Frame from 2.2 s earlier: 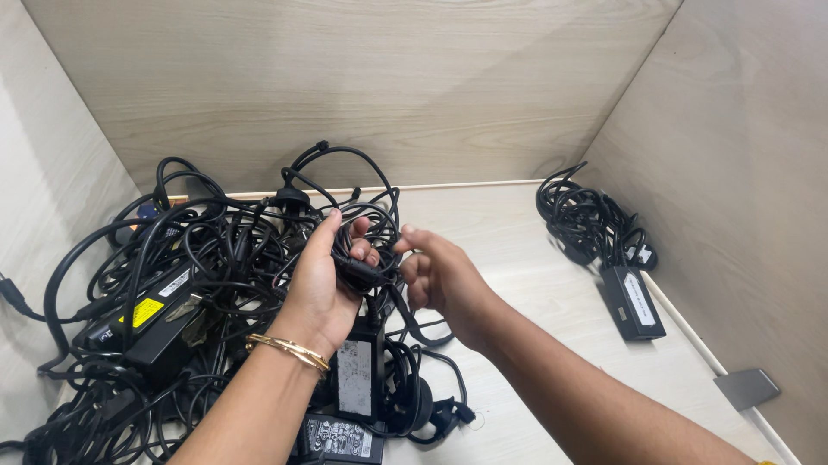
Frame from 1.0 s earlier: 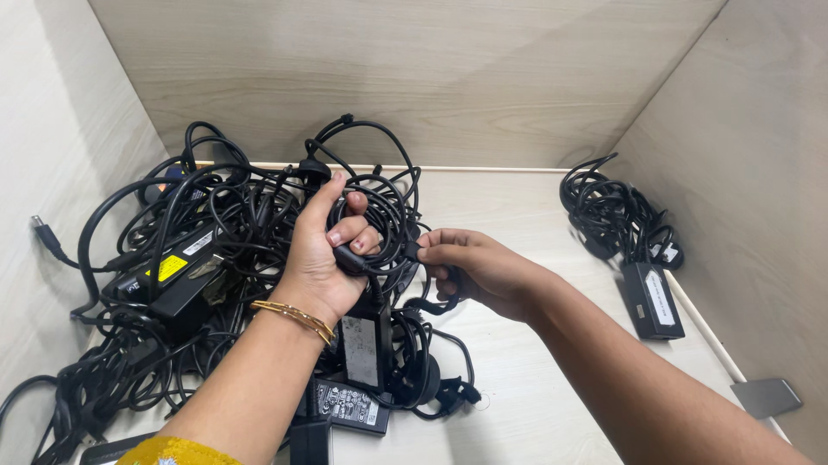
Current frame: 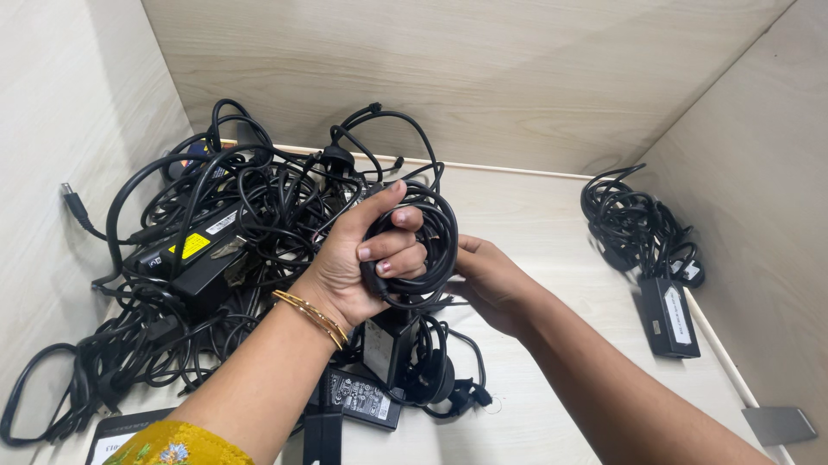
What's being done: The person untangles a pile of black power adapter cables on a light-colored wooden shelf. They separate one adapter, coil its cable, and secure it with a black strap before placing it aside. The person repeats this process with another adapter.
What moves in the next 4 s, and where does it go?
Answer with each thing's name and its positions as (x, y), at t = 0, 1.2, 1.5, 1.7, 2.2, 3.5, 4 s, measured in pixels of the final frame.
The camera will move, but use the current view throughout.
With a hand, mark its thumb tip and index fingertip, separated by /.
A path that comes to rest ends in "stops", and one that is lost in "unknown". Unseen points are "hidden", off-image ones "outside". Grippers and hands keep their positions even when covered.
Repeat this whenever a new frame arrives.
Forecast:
black power adapter with coiled cable and strap: (411, 282) (428, 274) (439, 281) (445, 281) (423, 269) (410, 269) (423, 269)
left hand: (396, 182)/(391, 221) (425, 185)/(415, 210) (440, 195)/(433, 215) (450, 195)/(441, 220) (414, 176)/(408, 204) (421, 180)/(416, 208) (435, 186)/(423, 219)
right hand: (430, 242)/(414, 252) (432, 225)/(424, 233) (438, 230)/(442, 212) (446, 238)/(435, 234) (470, 235)/(468, 260) (442, 225)/(435, 233) (445, 225)/(428, 247)

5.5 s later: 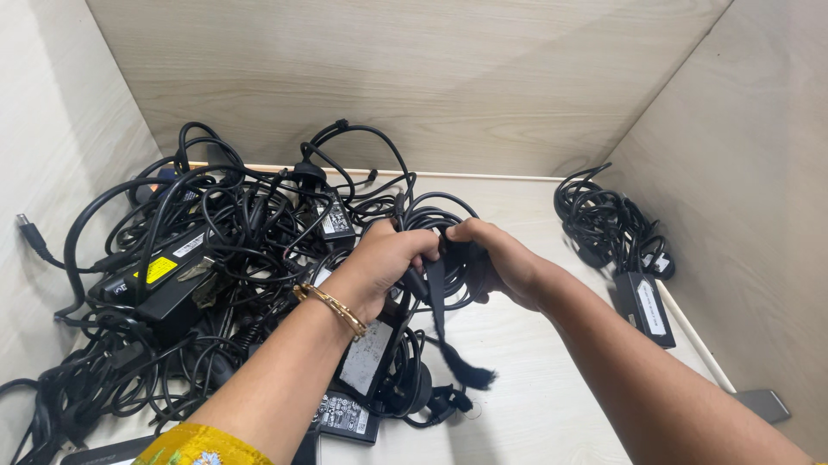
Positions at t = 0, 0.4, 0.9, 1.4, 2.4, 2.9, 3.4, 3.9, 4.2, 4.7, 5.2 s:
black power adapter with coiled cable and strap: (420, 278) (416, 278) (397, 270) (394, 267) (389, 268) (386, 266) (388, 268) (391, 269) (393, 269) (409, 270) (402, 269)
left hand: (435, 247)/(429, 258) (429, 247)/(412, 254) (394, 222)/(375, 231) (392, 206)/(362, 221) (385, 197)/(372, 220) (384, 198)/(381, 227) (386, 202)/(384, 229) (398, 205)/(395, 225) (404, 207)/(399, 227) (433, 220)/(420, 248) (418, 218)/(399, 249)
right hand: (458, 225)/(447, 261) (462, 210)/(446, 245) (449, 247)/(435, 268) (464, 233)/(485, 250) (459, 235)/(457, 241) (447, 223)/(442, 231) (402, 233)/(411, 250) (416, 232)/(396, 241) (411, 241)/(435, 223) (416, 235)/(414, 244) (419, 245)/(435, 277)

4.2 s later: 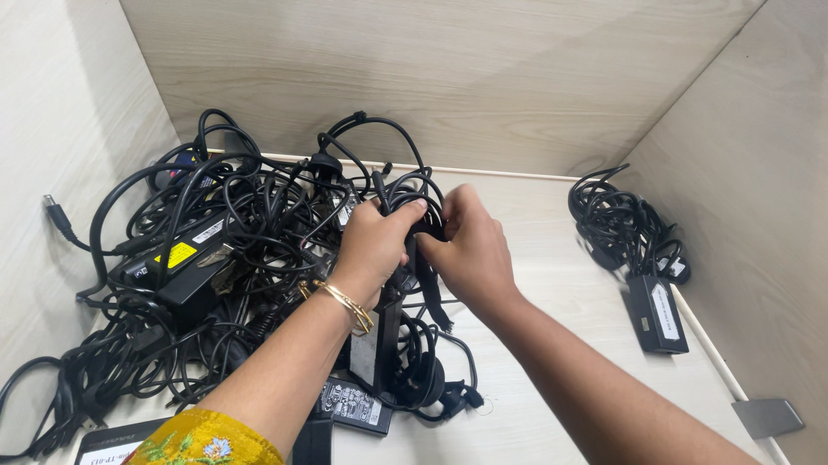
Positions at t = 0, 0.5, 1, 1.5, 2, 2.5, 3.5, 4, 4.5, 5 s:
black power adapter with coiled cable and strap: (408, 265) (423, 267) (416, 265) (386, 261) (388, 261) (389, 259) (390, 261) (395, 264) (403, 268) (399, 272)
left hand: (422, 203)/(415, 223) (450, 217)/(436, 244) (434, 215)/(415, 245) (383, 200)/(356, 230) (390, 200)/(375, 229) (382, 195)/(376, 221) (392, 213)/(389, 215) (406, 229)/(405, 237) (414, 239)/(413, 236) (418, 244)/(406, 238)
right hand: (426, 238)/(450, 221) (430, 232)/(427, 241) (433, 242)/(448, 274) (459, 248)/(464, 273) (474, 229)/(477, 244) (471, 193)/(450, 215) (432, 237)/(417, 207) (432, 223)/(411, 241) (453, 239)/(422, 245) (451, 251)/(426, 270)

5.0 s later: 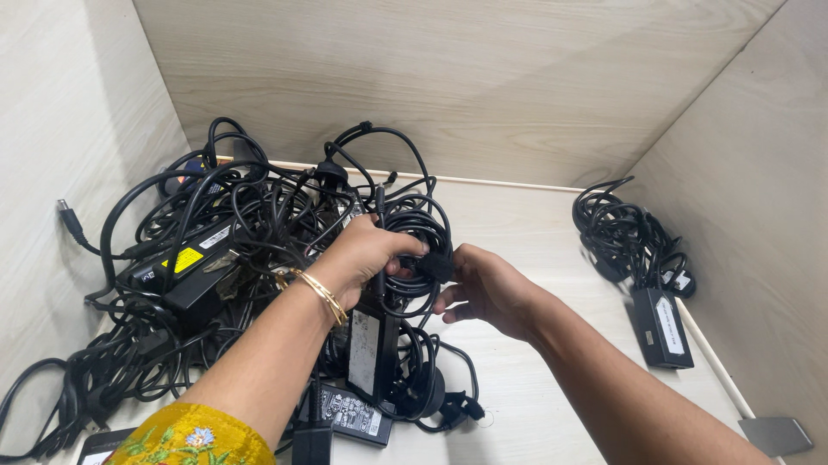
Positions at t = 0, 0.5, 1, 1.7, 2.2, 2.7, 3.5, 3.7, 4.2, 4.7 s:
black power adapter with coiled cable and strap: (404, 278) (402, 278) (392, 274) (382, 266) (391, 267) (395, 261) (527, 212) (574, 213) (654, 188) (651, 220)
left hand: (423, 251)/(412, 244) (421, 241)/(412, 234) (418, 221)/(408, 232) (392, 206)/(377, 223) (402, 207)/(392, 220) (406, 208)/(386, 221) (534, 155)/(509, 173) (582, 154)/(553, 168) (651, 143)/(628, 156) (672, 201)/(605, 192)
right hand: (455, 258)/(431, 276) (452, 248)/(429, 271) (430, 262)/(421, 275) (425, 252)/(414, 264) (431, 250)/(419, 265) (410, 248)/(416, 261) (524, 192)/(481, 196) (573, 182)/(518, 181) (666, 142)/(598, 169) (650, 193)/(656, 180)

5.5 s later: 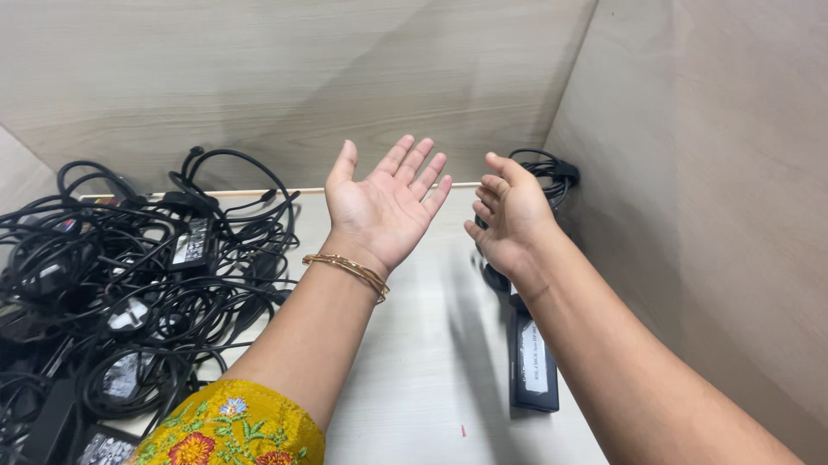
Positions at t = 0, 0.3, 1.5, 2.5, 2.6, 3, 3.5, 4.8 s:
black power cord with white-faced plug: (127, 315) (127, 315) (101, 317) (83, 322) (12, 279) (35, 275) (103, 281) outside
left hand: (349, 141)/(414, 136) (259, 145)/(348, 134) (91, 223)/(134, 226) (165, 340)/(167, 295) (145, 295)/(148, 257) (117, 262)/(136, 220) (127, 261)/(95, 239) (61, 263)/(67, 279)
right hand: (493, 156)/(484, 178) (430, 148)/(413, 173) (173, 318)/(193, 275) (209, 316)/(235, 275) (187, 315)/(220, 258) (162, 291)/(175, 272) (188, 285)/(230, 253) (101, 301)/(117, 237)

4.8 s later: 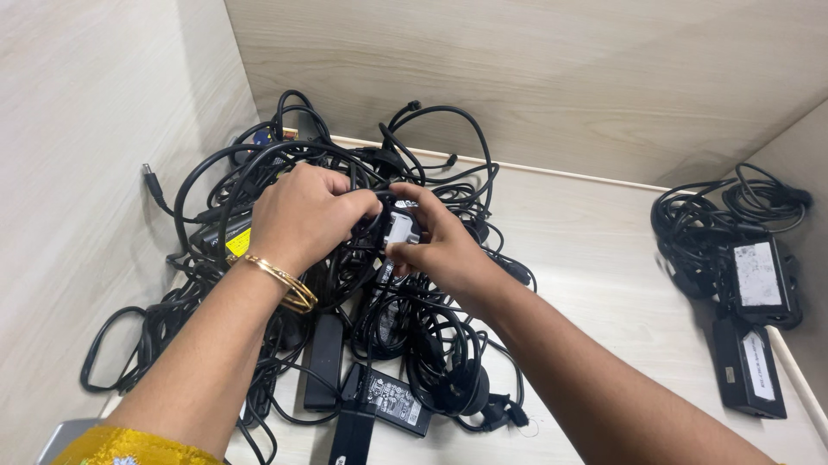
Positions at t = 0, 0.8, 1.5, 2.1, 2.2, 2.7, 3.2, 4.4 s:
black power cord with white-faced plug: (395, 230) (398, 243) (406, 224) (419, 174) (423, 167) (437, 135) (421, 181) (433, 216)
left hand: (372, 206)/(358, 221) (385, 203)/(368, 218) (400, 227)/(365, 224) (436, 199)/(412, 191) (432, 184)/(413, 171) (418, 223)/(382, 173) (394, 206)/(377, 198) (274, 187)/(258, 129)
right hand: (391, 248)/(392, 188) (385, 283)/(407, 233) (402, 249)/(430, 201) (403, 214)/(437, 128) (407, 206)/(423, 143) (467, 134)/(457, 138) (450, 169)/(472, 140) (475, 217)/(487, 212)

